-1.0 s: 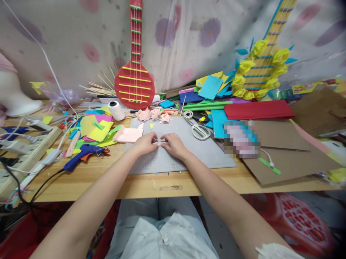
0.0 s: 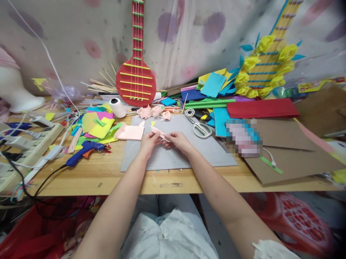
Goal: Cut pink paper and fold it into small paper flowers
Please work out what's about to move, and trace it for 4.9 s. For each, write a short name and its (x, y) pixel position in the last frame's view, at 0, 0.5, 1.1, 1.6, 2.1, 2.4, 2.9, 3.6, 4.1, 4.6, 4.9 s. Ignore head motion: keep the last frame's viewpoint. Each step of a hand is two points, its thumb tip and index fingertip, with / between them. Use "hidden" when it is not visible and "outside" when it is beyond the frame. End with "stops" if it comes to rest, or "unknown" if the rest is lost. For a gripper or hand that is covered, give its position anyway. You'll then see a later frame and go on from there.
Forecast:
folded pink paper strip: (160, 134) (161, 133) (160, 134) (160, 134) (161, 135) (159, 130) (157, 131) (152, 133) stops
left hand: (161, 132)/(162, 133) (160, 131)/(160, 134) (159, 131)/(159, 134) (159, 131)/(160, 133) (159, 130)/(160, 133) (162, 129)/(164, 130) (156, 127)/(159, 127) (147, 127)/(150, 126) (145, 126)/(147, 125) (145, 125)/(147, 124) (158, 129)/(155, 126)
right hand: (163, 135)/(165, 139) (160, 139)/(163, 141) (163, 138)/(162, 143) (161, 141)/(163, 143) (162, 141)/(162, 145) (159, 135)/(159, 141) (158, 138)/(156, 139) (153, 137)/(154, 138) (160, 139)/(162, 140) (163, 139)/(163, 139) (159, 139)/(160, 139)

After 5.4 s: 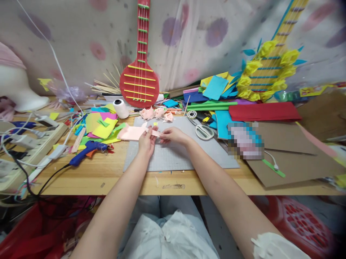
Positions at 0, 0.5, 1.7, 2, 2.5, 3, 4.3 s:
folded pink paper strip: (156, 133) (157, 131) (162, 126) stops
left hand: (152, 128)/(152, 125) (149, 128)/(147, 124) (140, 137)/(136, 139) (140, 136)/(137, 139) (141, 136)/(137, 139) (140, 136)/(136, 138) (135, 139)/(133, 137)
right hand: (157, 136)/(159, 139) (164, 132)/(167, 134) (173, 124)/(175, 126) (174, 131)/(174, 132) (174, 132)/(173, 132) (143, 137)/(143, 135) (144, 136)/(142, 136)

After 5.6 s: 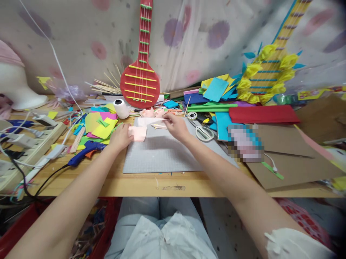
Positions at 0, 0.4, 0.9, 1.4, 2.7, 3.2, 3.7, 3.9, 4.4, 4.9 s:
thin pale pink paper sheet: (151, 121) (165, 141) (167, 141) (164, 141) stops
left hand: (132, 135)/(131, 126) (149, 144)/(156, 132) (157, 145)/(157, 145) (155, 141)/(152, 137) (157, 142)/(156, 142) (161, 144)/(156, 142) (159, 144)/(156, 140) (150, 144)/(154, 139) (154, 143)/(155, 137) (158, 143)/(158, 138)
right hand: (164, 121)/(161, 121) (178, 144)/(174, 144) (177, 144)/(176, 144) (175, 140)/(175, 139) (168, 140)/(173, 139) (169, 143)/(174, 133) (172, 142)/(171, 135) (172, 142)/(171, 135) (172, 142)/(170, 133) (169, 145)/(165, 137)

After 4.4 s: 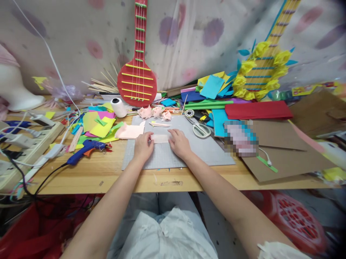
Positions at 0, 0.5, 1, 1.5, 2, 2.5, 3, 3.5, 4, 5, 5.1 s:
left hand: (152, 141)/(153, 134) (156, 141)/(155, 135) (157, 141)/(156, 138) (156, 141)/(155, 139) (159, 141)/(158, 136) (159, 142)/(158, 137) (155, 141)/(154, 134) (155, 145)/(158, 142) (159, 146)/(158, 146) stops
right hand: (170, 139)/(167, 131) (167, 142)/(163, 135) (165, 142)/(160, 137) (166, 142)/(162, 139) (167, 139)/(164, 137) (168, 139)/(164, 136) (164, 146)/(159, 144) (166, 145)/(163, 146) (163, 143)/(165, 144) stops

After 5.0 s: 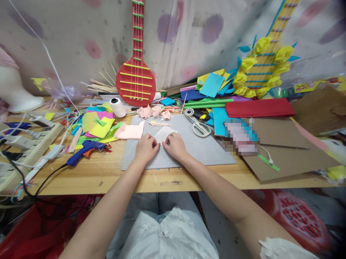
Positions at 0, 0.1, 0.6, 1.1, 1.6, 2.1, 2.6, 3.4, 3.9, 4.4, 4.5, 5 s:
left hand: (159, 143)/(156, 145) (159, 144)/(157, 144) (160, 143)/(160, 143) (152, 144)/(160, 142) (152, 136)/(154, 136) (162, 145)/(164, 141) (162, 143)/(165, 134) (162, 141)/(163, 135) (163, 142)/(162, 141) (155, 139)/(163, 136) (155, 140)/(164, 135) (164, 138)/(162, 139)
right hand: (164, 142)/(166, 144) (164, 142)/(166, 143) (166, 142)/(164, 140) (168, 142)/(165, 139) (176, 139)/(171, 134) (171, 141)/(166, 142) (167, 142)/(167, 143) (166, 143)/(166, 142) (166, 144)/(166, 142) (169, 145)/(166, 143) (169, 144)/(166, 142) (181, 135)/(178, 132)

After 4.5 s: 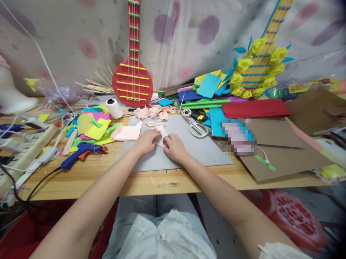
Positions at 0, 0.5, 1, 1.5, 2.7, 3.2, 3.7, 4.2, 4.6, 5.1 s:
left hand: (153, 141)/(162, 137) (161, 140)/(159, 140) (154, 143)/(157, 140) (154, 143)/(156, 135) (151, 145)/(154, 143) (155, 145)/(154, 143) (157, 141)/(155, 143) (157, 142)/(158, 141) (161, 142)/(160, 141) (148, 138)/(155, 135)
right hand: (167, 145)/(163, 143) (179, 137)/(176, 133) (173, 138)/(169, 135) (168, 140)/(166, 138) (166, 143)/(165, 144) (164, 140)/(165, 142) (164, 141)/(165, 141) (166, 141)/(165, 138) (164, 141)/(165, 138) (167, 141)/(165, 139)

